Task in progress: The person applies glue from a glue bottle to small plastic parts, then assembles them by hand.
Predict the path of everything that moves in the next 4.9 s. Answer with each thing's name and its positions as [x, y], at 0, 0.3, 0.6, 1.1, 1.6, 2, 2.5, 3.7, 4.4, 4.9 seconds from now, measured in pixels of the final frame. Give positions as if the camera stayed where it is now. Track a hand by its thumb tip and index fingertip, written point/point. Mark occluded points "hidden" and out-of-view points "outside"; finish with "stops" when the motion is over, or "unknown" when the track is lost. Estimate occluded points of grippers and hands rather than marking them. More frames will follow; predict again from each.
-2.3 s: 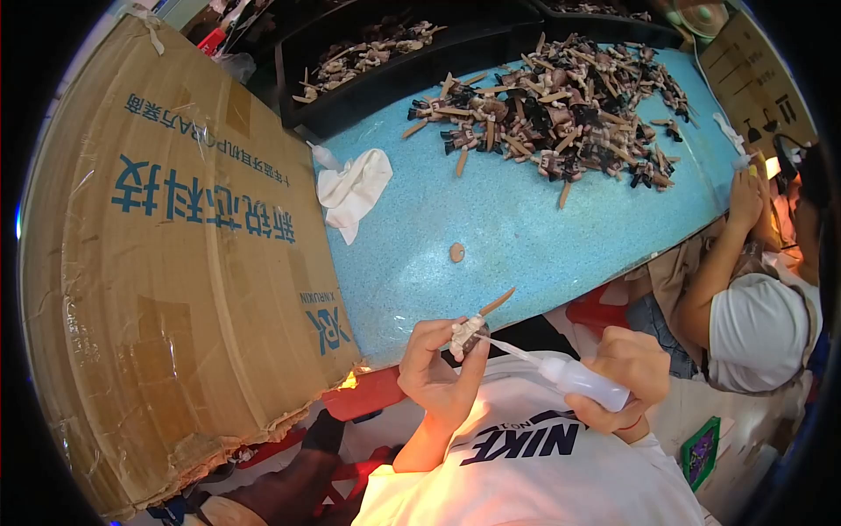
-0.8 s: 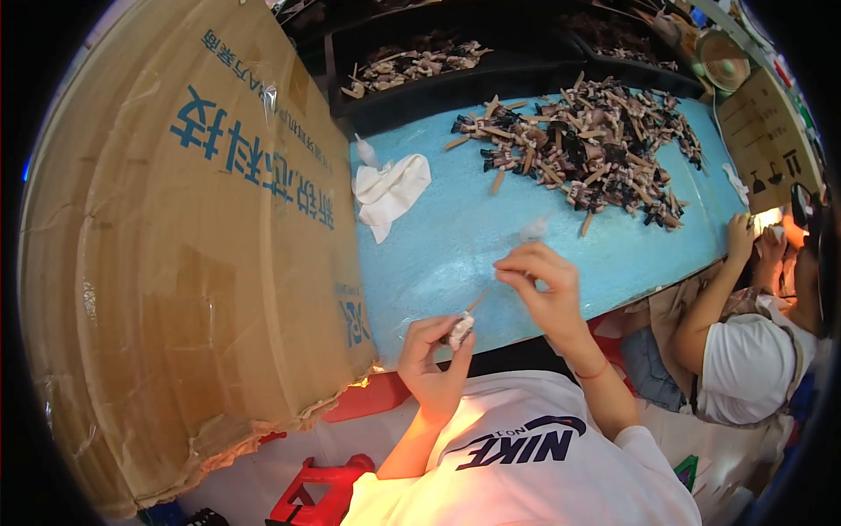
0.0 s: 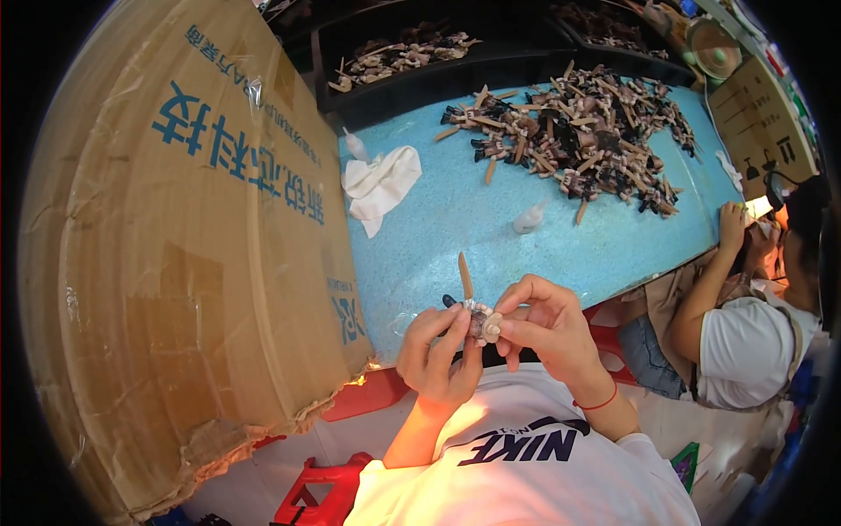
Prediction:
small figurine body with tan sword: [474, 322] [473, 320] [477, 317] [488, 322] [500, 325] [511, 331] [518, 326] [515, 306] [523, 325] [527, 325]
small tan plastic disc: [491, 327] [490, 326] [494, 321] [505, 332] [521, 338] [532, 345] [541, 339] [506, 305] [515, 320] [523, 332]
left hand: [466, 331]/[463, 316] [460, 331]/[461, 313] [463, 324]/[465, 308] [467, 323]/[473, 306] [492, 348]/[493, 306] [508, 350]/[502, 308] [512, 344]/[513, 306] [476, 308]/[517, 288] [477, 321]/[522, 312] [500, 339]/[536, 304]
right hand: [504, 325]/[503, 315] [496, 323]/[502, 316] [498, 321]/[506, 312] [508, 324]/[512, 321] [518, 335]/[519, 301] [528, 348]/[524, 286] [531, 339]/[533, 277] [531, 326]/[540, 292] [537, 343]/[545, 316] [544, 349]/[551, 316]

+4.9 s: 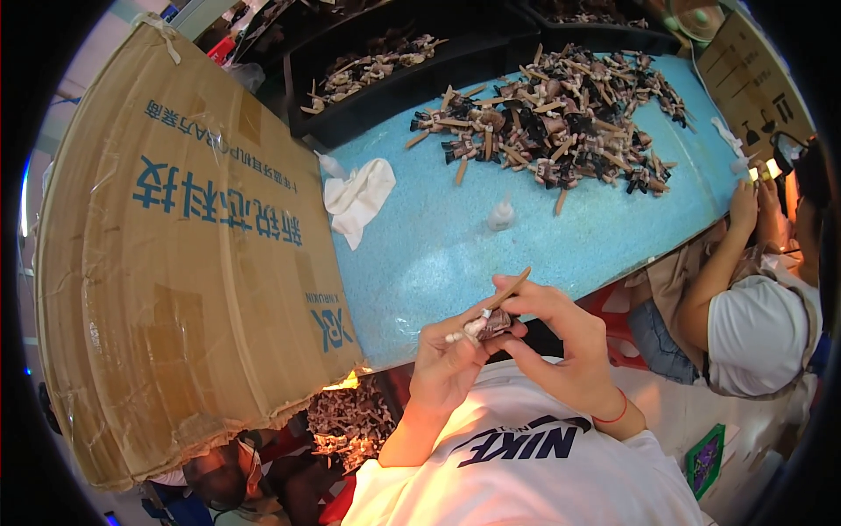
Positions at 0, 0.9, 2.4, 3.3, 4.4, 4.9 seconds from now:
small figurine body with tan sword: [488, 325] [491, 344] [491, 336] [492, 327] [511, 293] [505, 284]
small tan plastic disc: [470, 334] [490, 361] [474, 348] hidden hidden hidden
left hand: [454, 341]/[500, 303] [512, 360]/[487, 309] [479, 363]/[497, 309] [439, 322]/[493, 314] [475, 310]/[514, 297] [478, 303]/[513, 292]
right hand: [510, 348]/[508, 315] [503, 365]/[502, 294] [514, 364]/[530, 267] [513, 348]/[505, 312] [536, 293]/[520, 263] [531, 276]/[518, 241]

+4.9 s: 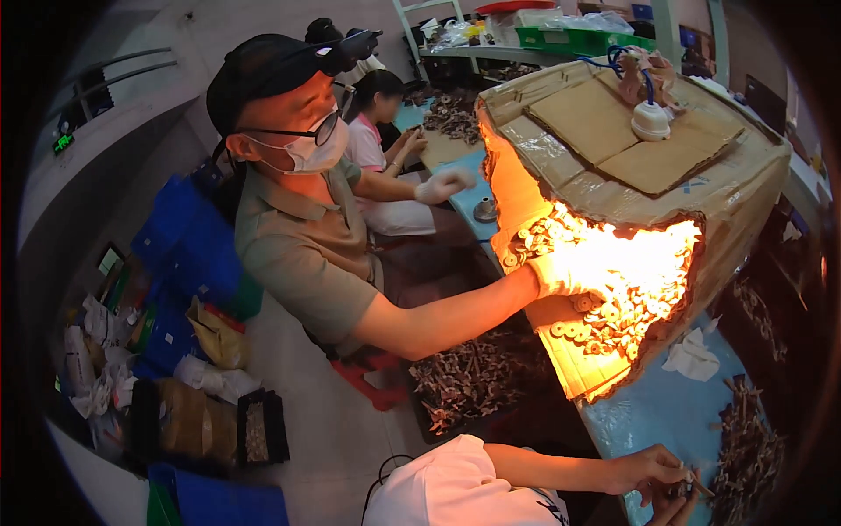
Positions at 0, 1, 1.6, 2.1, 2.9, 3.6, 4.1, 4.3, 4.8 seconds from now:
small figurine body with tan sword: [681, 484] [685, 493] [681, 509] [675, 489] [673, 465] [669, 468] [672, 468] [681, 452] [668, 447]
left hand: [686, 472]/[683, 490] [691, 482]/[686, 500] [688, 488]/[684, 507] [678, 462]/[682, 493] [658, 492]/[696, 461] [651, 488]/[693, 457] [652, 480]/[691, 457] [671, 460]/[683, 450] [667, 402]/[684, 445]
right hand: [683, 497]/[694, 481] [686, 506]/[695, 491] [683, 520]/[697, 504] [679, 512]/[688, 488] [677, 501]/[692, 473] [669, 490]/[720, 463] [670, 483]/[715, 455] [683, 488]/[716, 462] [681, 497]/[706, 472]

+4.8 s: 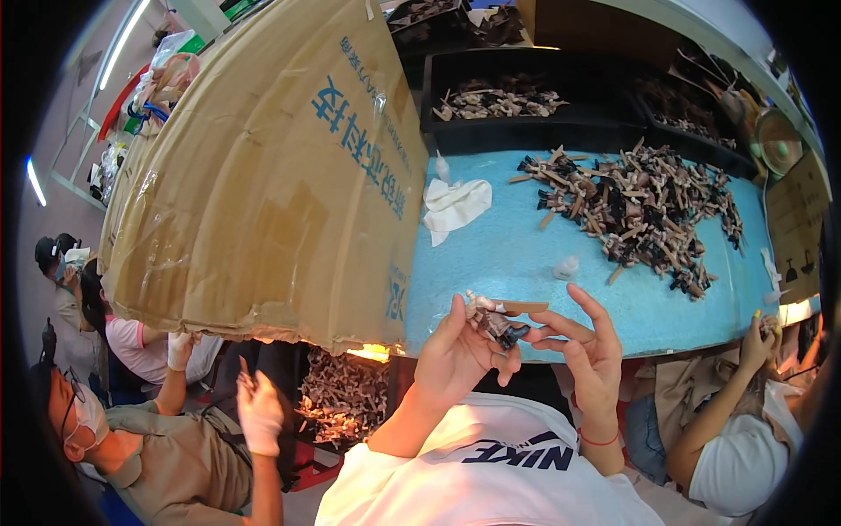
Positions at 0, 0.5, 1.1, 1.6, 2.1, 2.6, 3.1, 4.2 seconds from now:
small figurine body with tan sword: [493, 323] [501, 216] hidden hidden hidden hidden hidden hidden
left hand: [441, 296]/[510, 302] [473, 207]/[500, 204] [528, 269]/[531, 253] [425, 388]/[426, 380] [343, 279]/[337, 272] [350, 226]/[352, 223] [344, 225]/[348, 231] [356, 224]/[356, 218]
right hand: [566, 344]/[570, 289] [557, 358]/[569, 312] [563, 356]/[571, 313] [539, 348]/[530, 331] [507, 361]/[497, 355] [500, 360]/[492, 354] [504, 359]/[499, 351] [490, 375]/[483, 366]

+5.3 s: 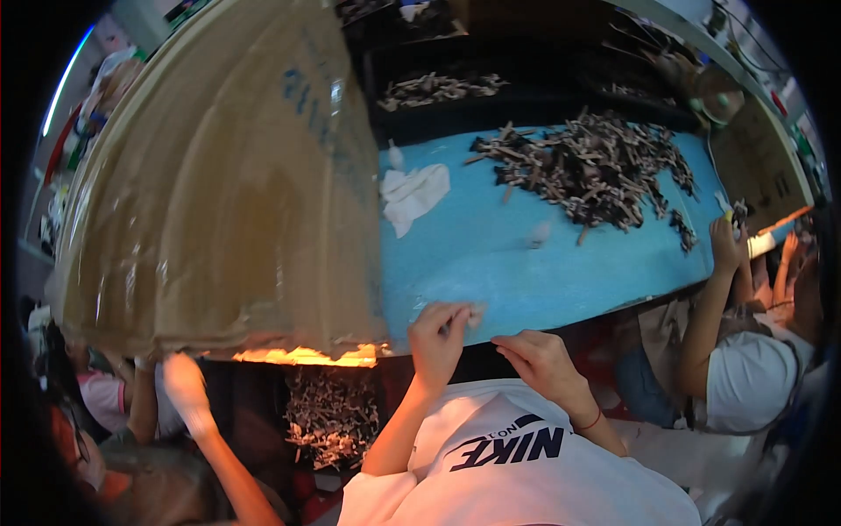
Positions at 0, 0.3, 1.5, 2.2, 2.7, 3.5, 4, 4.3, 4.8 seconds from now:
translucent glue bottle: [539, 235] [539, 235] [539, 235] [539, 235] [534, 240] [620, 307] [617, 323] [613, 322] [609, 325]
small figurine body with tan sword: hidden hidden [576, 216] [553, 298] [481, 309] [501, 299] [507, 300] stops
small tan plastic disc: [474, 313] [482, 261] [471, 254] stops
small tan plastic disc: [472, 322] [477, 272] hidden [453, 267] stops
left hand: [464, 314]/[465, 308] [466, 266]/[467, 264] [449, 276]/[452, 258] [549, 309]/[549, 288] [482, 319]/[482, 306] [502, 309]/[496, 281] stops
right hand: [503, 356]/[499, 344] [533, 342]/[532, 332] [578, 227]/[580, 207] [556, 324]/[583, 293] [534, 258]/[544, 235] [612, 325]/[616, 304] [590, 349]/[616, 318] [585, 346]/[612, 316] [577, 351]/[606, 321]

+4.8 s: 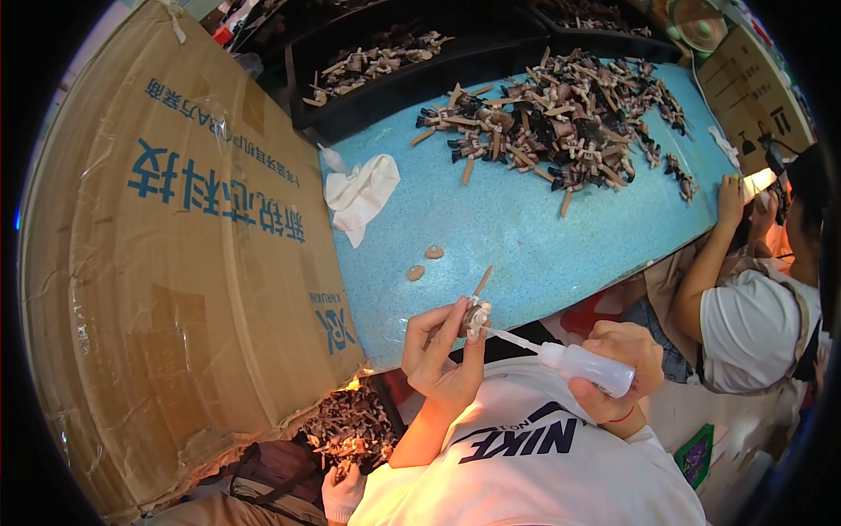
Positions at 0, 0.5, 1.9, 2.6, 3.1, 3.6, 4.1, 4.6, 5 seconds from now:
translucent glue bottle: [590, 368] [589, 370] [591, 372] [596, 369] [586, 379] [589, 376] [589, 370] [591, 365] [607, 270]
small figurine body with tan sword: [476, 317] [477, 318] [474, 327] [472, 329] [476, 330] [473, 332] [473, 331] [470, 329] [454, 320]
left hand: [476, 325]/[463, 300] [477, 324]/[466, 301] [478, 331]/[465, 307] [484, 336]/[464, 309] [479, 336]/[472, 319] [482, 338]/[465, 311] stops
right hand: [558, 379]/[591, 346] [558, 381]/[589, 348] [562, 383]/[594, 354] [566, 383]/[597, 350] [557, 397]/[588, 361] [558, 391]/[592, 357] [562, 385]/[590, 354] [559, 382]/[589, 352] [613, 282]/[595, 260]

